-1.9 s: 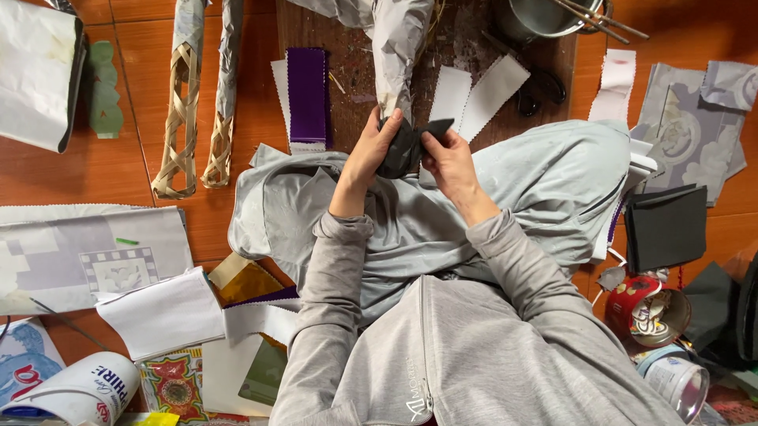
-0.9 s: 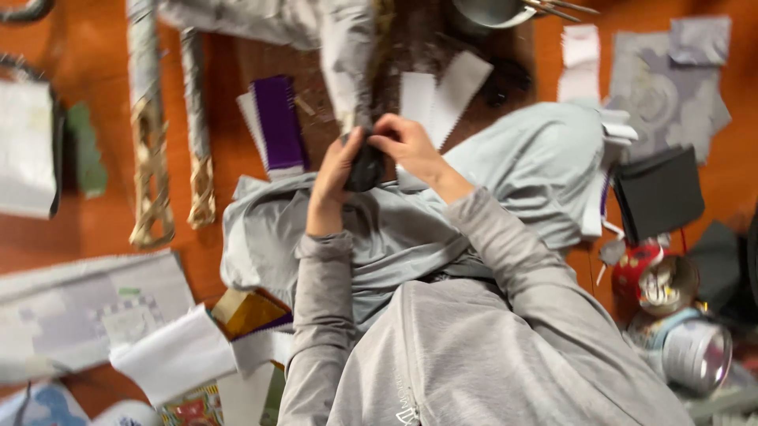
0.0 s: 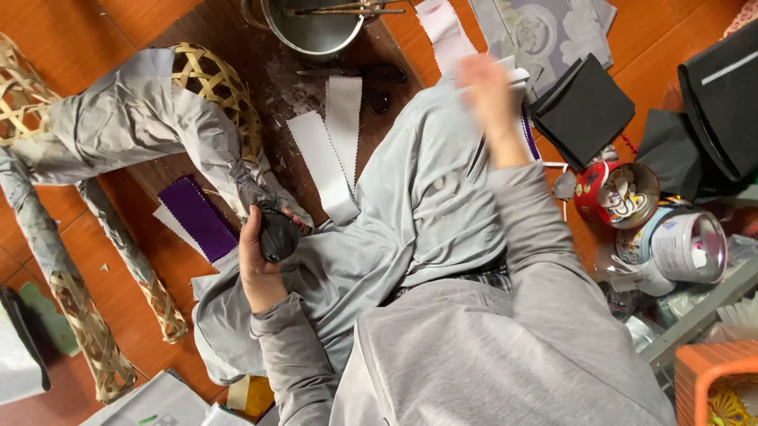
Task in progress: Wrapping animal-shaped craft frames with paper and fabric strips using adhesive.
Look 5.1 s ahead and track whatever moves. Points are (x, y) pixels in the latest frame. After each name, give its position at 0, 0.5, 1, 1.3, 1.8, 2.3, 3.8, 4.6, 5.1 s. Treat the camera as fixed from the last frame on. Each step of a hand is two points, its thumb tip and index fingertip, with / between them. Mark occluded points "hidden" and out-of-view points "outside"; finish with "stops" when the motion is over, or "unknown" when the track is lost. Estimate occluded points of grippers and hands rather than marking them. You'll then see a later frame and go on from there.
long purple strip with white backing: (521, 95) (507, 99) (541, 126) (531, 116) (517, 117) (531, 112) (427, 228) (356, 36) (342, 50)
left hand: (250, 208)/(276, 205) (253, 206)/(278, 200) (224, 207)/(206, 195) (217, 246)/(218, 230) (495, 165)/(500, 148) (517, 119)/(515, 113) (409, 234)/(413, 221) (396, 271)/(396, 268) (388, 250)/(399, 257)
right hand: (467, 76)/(458, 70) (518, 90)/(526, 92) (553, 110)/(559, 107) (542, 105)/(546, 108) (532, 113)/(530, 101) (528, 134)/(533, 112) (454, 213)/(443, 185) (356, 9)/(360, 0) (301, 7)/outside

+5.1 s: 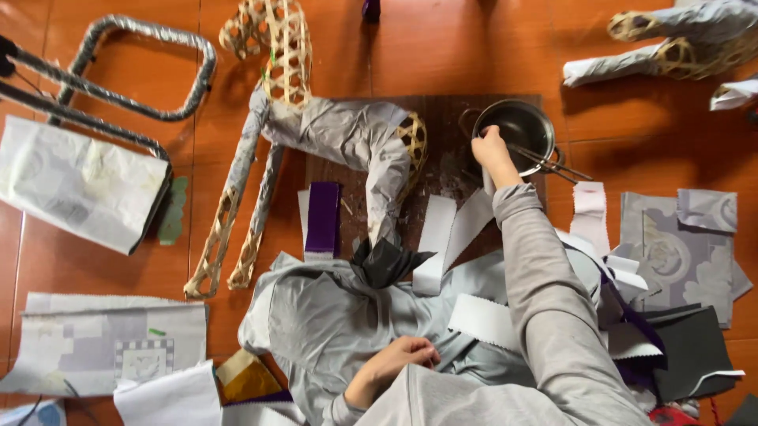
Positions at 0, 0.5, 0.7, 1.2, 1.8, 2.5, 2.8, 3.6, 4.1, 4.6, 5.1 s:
paper-covered bamboo horse frame: (338, 130) (338, 130) (338, 130) (338, 130) (338, 130) (338, 130) (338, 130) (356, 166) (315, 144) (309, 156) (309, 148)
long purple strip with white backing: (489, 178) (489, 191) (524, 249) (447, 279) (440, 258) (428, 248) (426, 241) (415, 240) (401, 242) (407, 242) (419, 248)
left hand: (433, 349)/(437, 362) (416, 325)/(425, 331) (396, 311)/(407, 311) (368, 280)/(359, 274) (367, 263)/(367, 261) (360, 258)/(363, 254) (356, 256)/(359, 253) (388, 273)/(346, 234) (375, 258)/(367, 243) (378, 257)/(371, 243) (390, 257)/(379, 241)
right hand: (480, 135)/(484, 130) (487, 176)/(480, 155) (465, 235)/(468, 202) (393, 290)/(379, 271) (392, 284)/(382, 265) (408, 247)/(385, 253) (405, 242)/(383, 254) (390, 239)/(371, 247) (388, 240)/(390, 257) (449, 228)/(440, 219) unknown

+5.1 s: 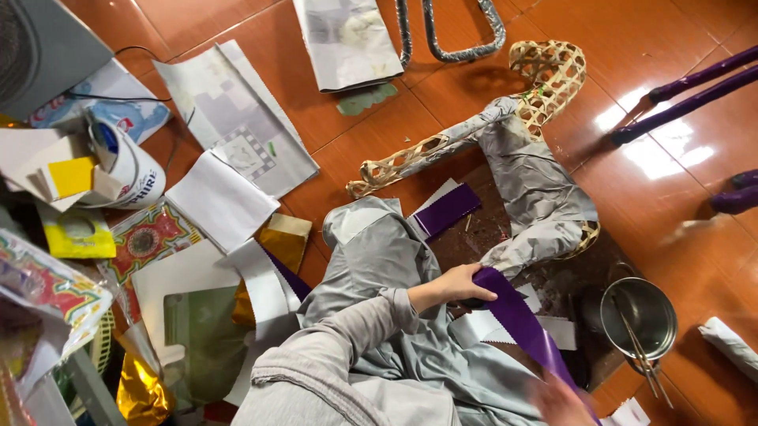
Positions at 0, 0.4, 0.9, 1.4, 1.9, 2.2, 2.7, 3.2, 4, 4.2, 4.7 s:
paper-covered bamboo horse frame: (531, 178) (544, 194) (550, 209) (546, 200) (547, 192) (540, 192) (536, 195) (529, 194) (530, 190) (537, 191) (531, 185)
long purple strip with white backing: (519, 317) (538, 352) (534, 333) (498, 251) (550, 322) (525, 310) (532, 320) (491, 287) (527, 278) (528, 284) (510, 279)
left hand: (496, 298)/(491, 280) (501, 296)/(498, 289) (493, 297)/(491, 262) (524, 211)/(530, 187) (525, 301)/(537, 271) (505, 292)/(502, 283) (502, 289)/(500, 264) (505, 289)/(494, 247) (570, 310)/(611, 281) (521, 279)/(512, 240) (514, 284)/(506, 264)

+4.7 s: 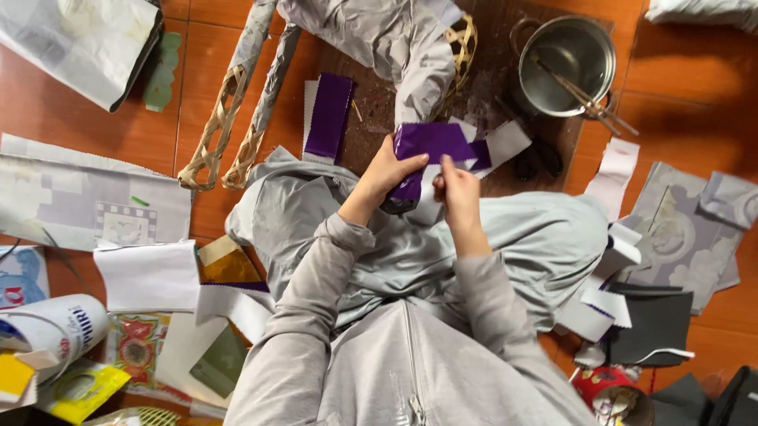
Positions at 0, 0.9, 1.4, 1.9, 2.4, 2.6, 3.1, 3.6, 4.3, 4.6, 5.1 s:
paper-covered bamboo horse frame: (370, 30) (371, 25) (361, 14) (388, 21) (388, 19) (391, 22) (386, 21) (385, 23) (383, 24) (379, 25) (385, 29)
long purple strip with white backing: (424, 148) (412, 163) (417, 175) (459, 123) (448, 138) (449, 145) (442, 152) (436, 155) (432, 158) (428, 155) (424, 161)
left hand: (425, 157)/(410, 137) (433, 171)/(393, 120) (423, 58)/(395, 2) (445, 113)/(406, 78) (450, 132)/(413, 92) (449, 138)/(411, 96) (446, 136)/(408, 97) stops
right hand: (444, 154)/(435, 170) (412, 119)/(408, 121) (412, 135)/(440, 112) (467, 115)/(455, 130) (457, 113)/(442, 120) (461, 108)/(447, 108) (454, 117)/(452, 104) (463, 104)/(462, 106) (465, 103)/(464, 100) (463, 101)/(456, 97) (464, 96)/(449, 86)

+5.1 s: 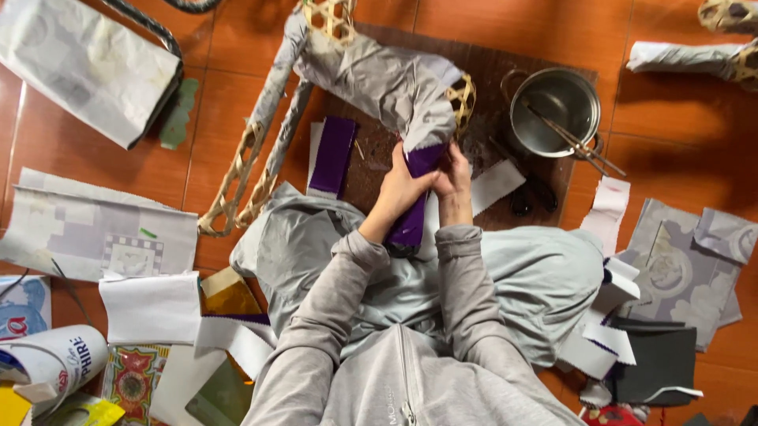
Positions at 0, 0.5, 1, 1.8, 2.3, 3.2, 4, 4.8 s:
paper-covered bamboo horse frame: (379, 80) (379, 74) (386, 75) (401, 61) (427, 27) outside stops
long purple strip with white backing: (413, 195) (415, 191) (427, 184) (518, 78) stops
left hand: (437, 175)/(397, 138) (427, 193)/(415, 161) (416, 203)/(427, 197) (352, 210)/(367, 199) (279, 149)/(285, 135) (379, 219)/(382, 217) stops
right hand: (452, 137)/(439, 128) (458, 133)/(447, 128) (470, 131)/(460, 122) (476, 144)/(501, 125) (495, 188)/(511, 167) (635, 326)/(632, 337) (637, 323)/(634, 331) (634, 333)/(634, 335)

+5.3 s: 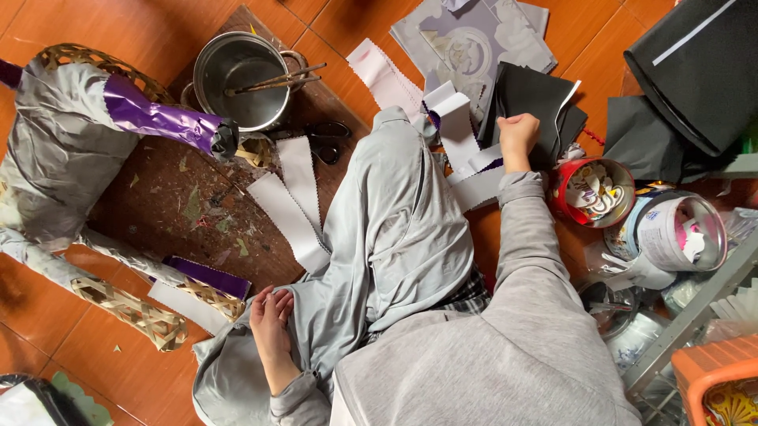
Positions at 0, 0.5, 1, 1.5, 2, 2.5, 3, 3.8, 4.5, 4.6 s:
black paper sheet: (533, 109) (532, 108) (525, 104) (522, 106) (438, 105) (276, 283) (251, 308) (209, 364) (194, 350) (193, 347)
left hand: (267, 294)/(271, 287) (267, 293)/(270, 287) (269, 292)/(272, 285) (267, 291)/(271, 285) (275, 283)/(275, 272) (276, 302)/(259, 276) (243, 331)/(248, 308) (225, 349)/(236, 323) (206, 326)/(200, 323) (200, 324)/(190, 326)
right hand: (499, 117)/(506, 123) (504, 114)/(510, 116) (524, 107)/(533, 101) (499, 134)/(532, 107) (446, 133)/(444, 110) (290, 261)/(269, 234) (259, 278)/(239, 249) (249, 346)/(211, 355) (203, 317)/(200, 307) (200, 315)/(197, 306)

